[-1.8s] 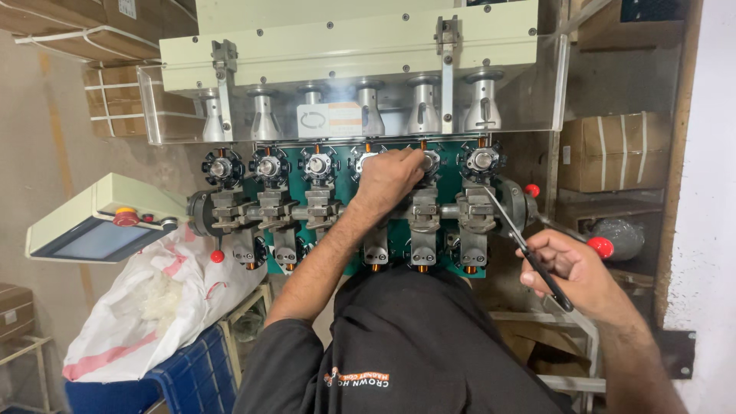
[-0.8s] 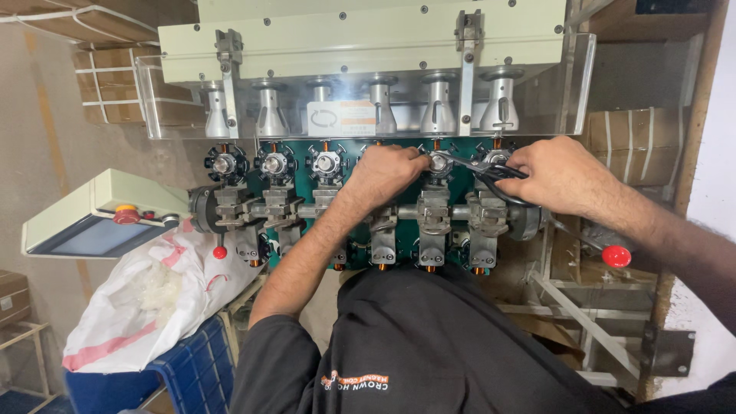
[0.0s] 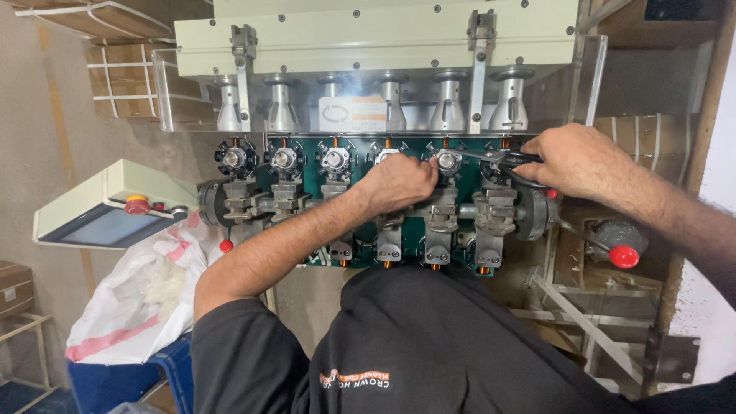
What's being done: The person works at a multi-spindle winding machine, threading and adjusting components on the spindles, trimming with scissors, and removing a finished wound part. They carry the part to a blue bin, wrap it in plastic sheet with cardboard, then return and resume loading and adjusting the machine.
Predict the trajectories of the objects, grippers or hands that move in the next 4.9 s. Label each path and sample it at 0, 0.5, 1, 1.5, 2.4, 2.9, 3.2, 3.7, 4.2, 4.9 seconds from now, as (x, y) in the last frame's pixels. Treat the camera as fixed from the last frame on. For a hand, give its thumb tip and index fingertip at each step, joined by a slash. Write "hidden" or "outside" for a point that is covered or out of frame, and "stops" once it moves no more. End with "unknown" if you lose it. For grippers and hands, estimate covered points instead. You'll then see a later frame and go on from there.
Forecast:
black-handled scissors: (501, 160) (549, 285) hidden hidden hidden hidden hidden hidden hidden (500, 303)
left hand: (419, 180)/(433, 158) (419, 166)/(430, 143) (414, 156)/(426, 134) (416, 149)/(423, 126) (408, 154)/(423, 126) (405, 156)/(422, 127) (400, 156)/(417, 128) (397, 155)/(414, 126) (402, 154)/(418, 125) (422, 152)/(429, 135)
right hand: (519, 174)/(528, 151) (583, 311)/(587, 300) (456, 244)/(468, 231) (448, 223)/(450, 201) (445, 227)/(443, 205) (447, 227)/(444, 206) (439, 226)/(438, 206) (435, 223)/(434, 202) (436, 223)/(436, 200) (484, 306)/(499, 307)

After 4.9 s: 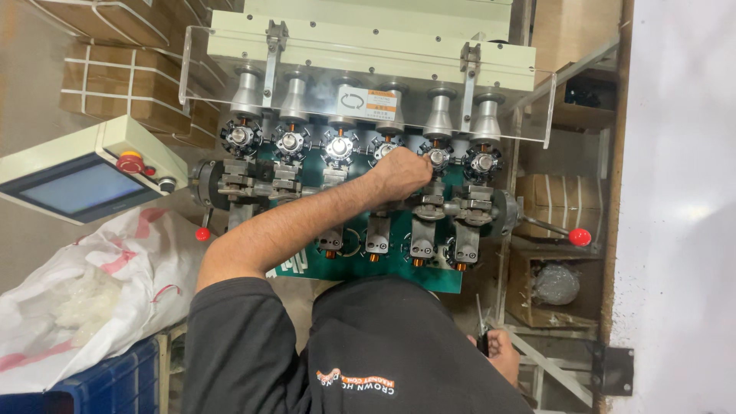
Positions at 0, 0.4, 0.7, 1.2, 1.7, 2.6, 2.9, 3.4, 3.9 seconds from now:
black-handled scissors: (483, 334) (478, 286) (466, 282) (455, 279) (451, 251) (394, 214) (406, 228) (406, 218) (357, 195)
left hand: (415, 175)/(422, 161) (420, 168)/(423, 162) (415, 165)/(424, 151) (409, 170)/(419, 154) (411, 201)/(413, 193) (371, 154)/(371, 152) (345, 161)/(344, 157) (356, 177)/(362, 169) (339, 152)/(335, 152)
right hand: (468, 337)/(483, 338) (463, 289)/(478, 285) (452, 282)/(466, 281) (442, 283)/(456, 281) (443, 275)/(453, 262) (403, 227)/(413, 214) (415, 242)/(423, 226) (416, 232)/(425, 217) (367, 207)/(381, 195)

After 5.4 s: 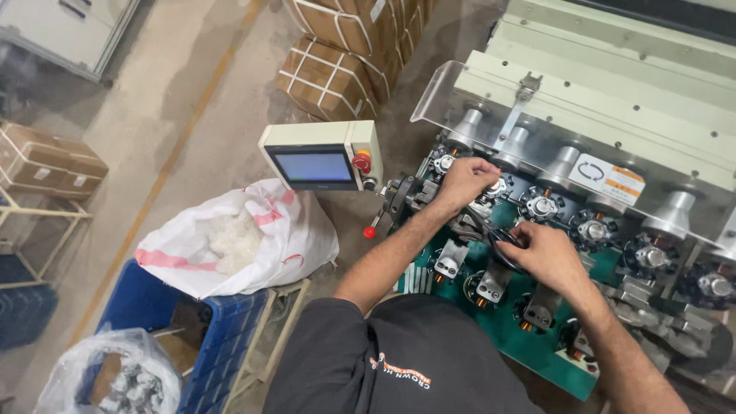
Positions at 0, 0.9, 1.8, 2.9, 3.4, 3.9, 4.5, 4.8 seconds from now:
black-handled scissors: (492, 235) (479, 223) (479, 259) (531, 310) (528, 324) stops
black stator with copper coil: (443, 273) (443, 273) (443, 273) (443, 273) (397, 257) (401, 277) (411, 288) (417, 290)
left hand: (499, 176)/(499, 173) (432, 174)/(426, 171) (423, 178)/(434, 173) (380, 229)/(383, 223) (415, 198)/(429, 205) (421, 270)/(423, 255) (428, 264)/(427, 252) (413, 242)/(436, 250)
right hand: (500, 246)/(515, 240) (479, 243)/(498, 230) (482, 272)/(492, 264) (494, 313)/(505, 315) (438, 228)/(419, 225) (431, 255)/(423, 264) (448, 274)/(451, 268) (440, 264)/(443, 258)

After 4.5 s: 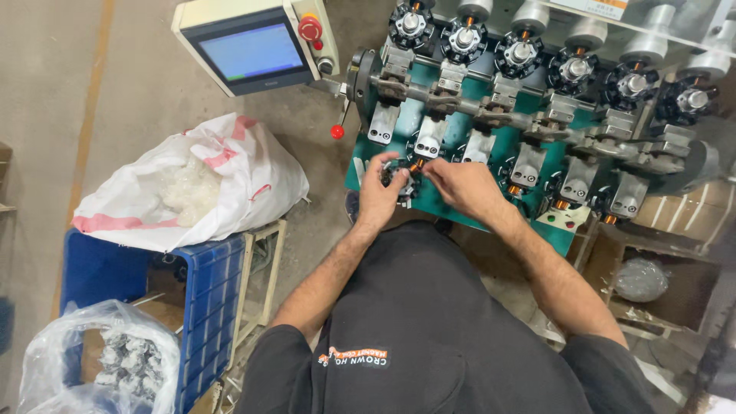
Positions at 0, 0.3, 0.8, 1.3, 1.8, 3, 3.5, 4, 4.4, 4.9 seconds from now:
black stator with copper coil: (400, 177) (408, 170) (388, 179) (377, 210) (405, 203) hidden hidden hidden hidden (414, 178)
black stator with copper coil: (425, 156) (425, 156) (425, 156) (425, 156) (425, 156) (430, 172) (415, 190) (424, 200) (409, 185) (407, 183)
left hand: (407, 171)/(403, 160) (387, 150)/(412, 155) (391, 182)/(391, 177) (384, 231)/(383, 195) (403, 198)/(421, 186) (431, 124)/(442, 133) (421, 201)/(418, 185) (427, 189)/(426, 188) (397, 160)/(422, 169) (412, 181)/(411, 172)
right hand: (429, 177)/(430, 171) (420, 165)/(422, 158) (420, 204)/(420, 212) (415, 195)/(413, 200) (435, 190)/(442, 194) (460, 146)/(430, 154) (426, 177)/(416, 186) (437, 190)/(431, 176) (434, 178)/(425, 163) (426, 208)/(427, 210)

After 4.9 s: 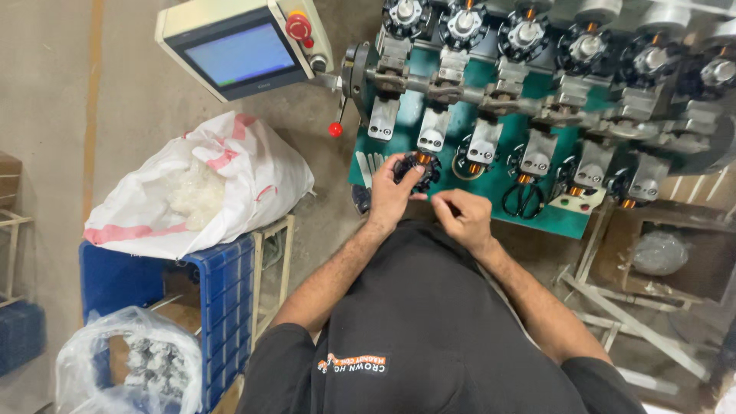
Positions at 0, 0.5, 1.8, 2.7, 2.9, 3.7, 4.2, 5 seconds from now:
black stator with copper coil: (414, 171) (376, 207) (406, 216) (422, 158) stops
black stator with copper coil: (475, 162) (475, 162) (475, 162) (483, 169) (482, 171) (421, 172) (417, 174) (364, 197)
white tape strip: hidden (414, 187) (419, 213) hidden hidden hidden hidden hidden
white tape strip: (400, 172) (400, 172) (400, 172) (400, 172) (400, 172) hidden hidden (407, 188)
left hand: (420, 168)/(418, 158) (383, 202)/(383, 198) (417, 213)/(425, 199) (476, 123)/(491, 119) (475, 117)/(488, 115) (427, 158)/(428, 154) (397, 142)/(423, 149) (371, 195)/(372, 192)
right hand: (436, 196)/(437, 197) (412, 192)/(413, 197) (419, 214)/(425, 209) (512, 140)/(475, 145) (506, 135)/(471, 143) (450, 184)/(447, 179) (434, 157)/(434, 150) (404, 193)/(403, 198)

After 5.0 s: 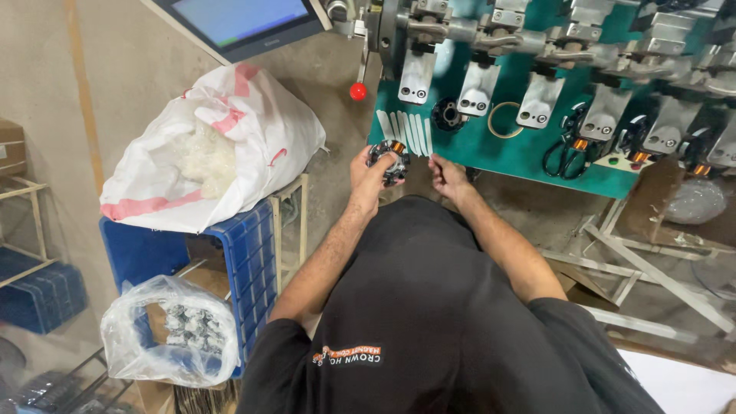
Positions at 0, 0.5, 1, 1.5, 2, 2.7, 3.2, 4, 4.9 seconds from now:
black stator with copper coil: (389, 161) (415, 154) (455, 150) (472, 157) (436, 186) (465, 130) (608, 314) outside hidden
black stator with copper coil: (585, 135) (585, 135) (585, 135) (585, 135) (585, 135) (585, 135) (585, 135) (592, 134) (534, 161)
white tape strip: (429, 140) (445, 147) (450, 115) (470, 123) hidden hidden hidden hidden hidden
left hand: (392, 154)/(393, 150) (423, 153)/(418, 129) (447, 154)/(457, 126) (459, 141)/(474, 116) (439, 177)/(450, 163) (459, 123)/(457, 110) (518, 110)/(520, 97) (535, 61)/(550, 55) (510, 151)/(516, 133)
right hand: (426, 146)/(425, 152) (451, 151)/(459, 159) (475, 122)/(480, 133) (497, 126)/(497, 128) (443, 175)/(449, 169) (468, 100)/(454, 118) (605, 295)/(592, 283) (612, 245)/(599, 243) (536, 115)/(515, 123)

